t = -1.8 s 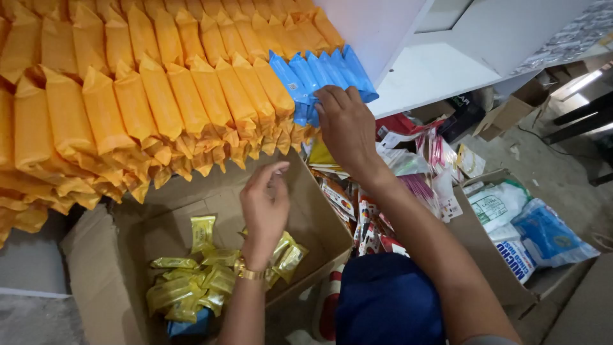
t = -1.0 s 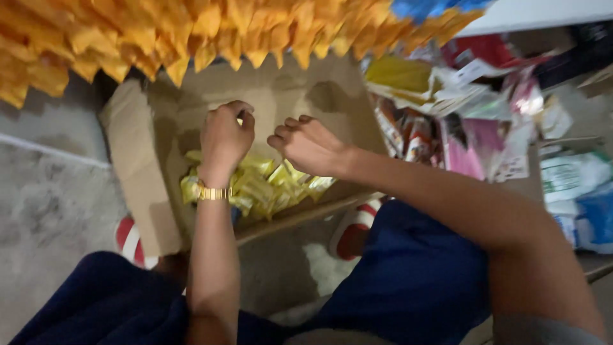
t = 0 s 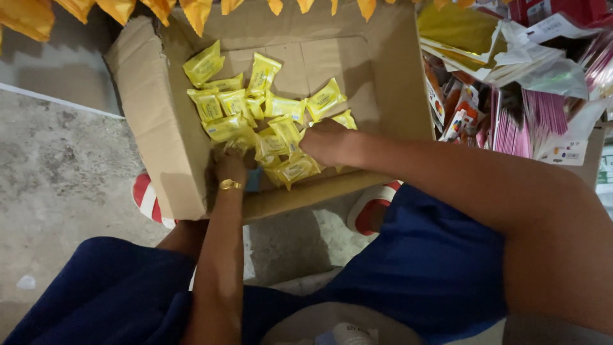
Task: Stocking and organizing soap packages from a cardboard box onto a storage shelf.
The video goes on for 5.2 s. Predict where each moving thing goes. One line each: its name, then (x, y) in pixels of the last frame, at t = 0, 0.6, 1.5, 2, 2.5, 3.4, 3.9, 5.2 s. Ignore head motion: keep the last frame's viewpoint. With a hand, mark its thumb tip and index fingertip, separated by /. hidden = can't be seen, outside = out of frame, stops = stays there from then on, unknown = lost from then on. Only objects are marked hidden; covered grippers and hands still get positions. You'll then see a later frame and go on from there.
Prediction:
blue soap pack: (252, 179) (336, 114) (485, 52) (431, 39) outside outside outside outside
left hand: (230, 146)/(224, 141) (328, 115)/(319, 100) (453, 7)/outside (419, 8)/(417, 6) outside outside outside (274, 139)/(280, 129)
right hand: (324, 154)/(321, 151) (341, 110)/(334, 90) (608, 51)/(593, 39) (609, 38)/(594, 12) outside outside outside (288, 144)/(301, 118)

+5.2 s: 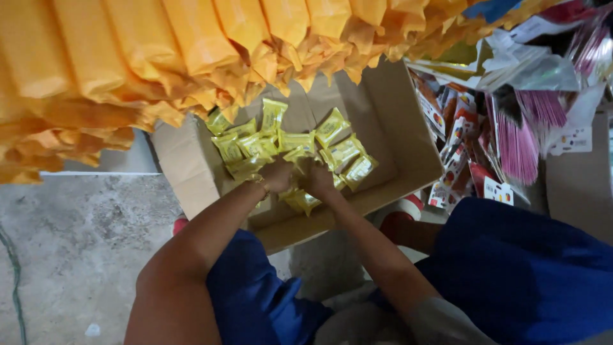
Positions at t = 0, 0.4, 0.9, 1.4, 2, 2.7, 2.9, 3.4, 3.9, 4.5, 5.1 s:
yellow soap pack: (299, 159) (302, 161) (311, 176) (299, 217) hidden outside outside outside outside outside hidden
left hand: (285, 182)/(289, 171) (296, 165)/(282, 146) (294, 166)/(287, 168) (330, 151)/(330, 147) unknown
right hand: (299, 183)/(307, 157) (316, 166)/(310, 169) (336, 177)/(319, 167) (308, 181)/(300, 146) unknown

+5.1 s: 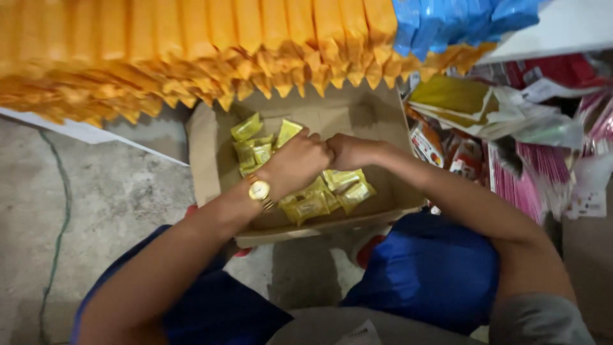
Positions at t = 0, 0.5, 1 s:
left hand: (316, 166)/(321, 159) (284, 166)/(283, 162) (239, 166)/(238, 161)
right hand: (327, 168)/(331, 163) (325, 182)/(319, 180) (365, 141)/(377, 132)

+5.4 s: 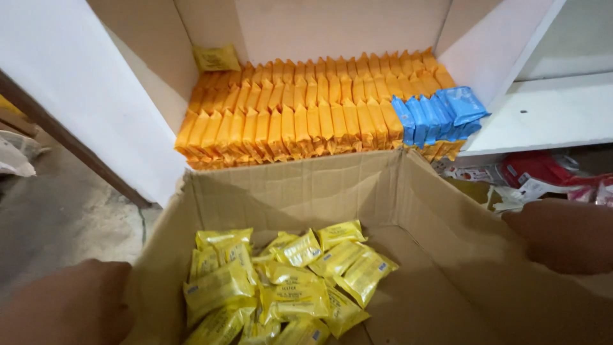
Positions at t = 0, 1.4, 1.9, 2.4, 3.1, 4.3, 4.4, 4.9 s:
yellow soap pack: hidden hidden hidden (281, 251) (301, 197) (218, 59) (213, 59) (211, 66)
open cardboard box: (326, 264) (296, 247) (276, 205) stops
left hand: (38, 293)/(41, 288) (257, 274)/(258, 275) (268, 257)/(269, 253) (276, 258)/(279, 241) (269, 191)/(274, 185) (206, 78)/(204, 71) (208, 81)/(203, 70) (215, 89)/(205, 72)
right hand: (535, 256)/(519, 238) (413, 278)/(420, 282) (350, 269)/(361, 270) (284, 241)/(283, 248) (320, 212)/(319, 206) (229, 60)/(236, 54) (226, 62)/(234, 57) (223, 69)/(229, 62)

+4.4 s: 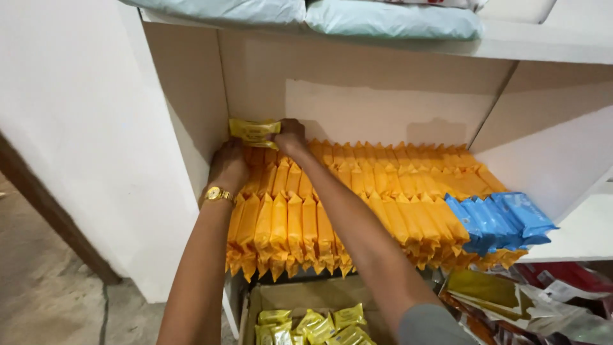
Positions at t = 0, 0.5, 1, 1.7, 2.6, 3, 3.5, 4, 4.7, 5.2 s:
left hand: (251, 156)/(244, 144) (254, 164)/(244, 144) (256, 166)/(246, 148) (257, 165)/(246, 147) (333, 245)/(321, 221) (325, 237)/(318, 223) (326, 236)/(320, 224) (339, 266)/(339, 258) (357, 338)/(360, 334) outside
right hand: (266, 135)/(274, 129) (262, 142)/(268, 134) (269, 142)/(273, 128) (273, 138)/(272, 130) (345, 263)/(345, 232) (344, 253)/(345, 230) (343, 255)/(344, 232) (360, 278)/(356, 252) outside outside

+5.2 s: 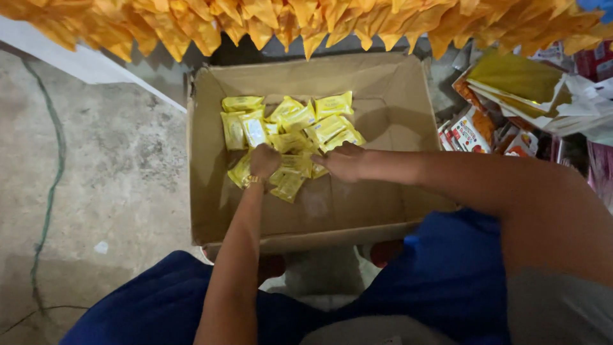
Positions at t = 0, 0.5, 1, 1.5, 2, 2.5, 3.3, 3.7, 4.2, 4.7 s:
yellow soap pack: hidden (302, 154) (318, 130) (369, 134) (395, 105) (411, 72) (395, 31) hidden outside outside
left hand: (278, 152)/(273, 154) (291, 156)/(281, 157) (316, 135)/(311, 129) (356, 106)/(350, 108) (345, 100)/(322, 115) (355, 83)/(352, 97) (306, 37)/(306, 23) unknown
right hand: (330, 168)/(312, 160) (317, 156)/(327, 164) (334, 158)/(325, 136) (375, 160)/(374, 126) (406, 131)/(413, 96) (447, 89)/(449, 44) (438, 64)/outside outside outside outside

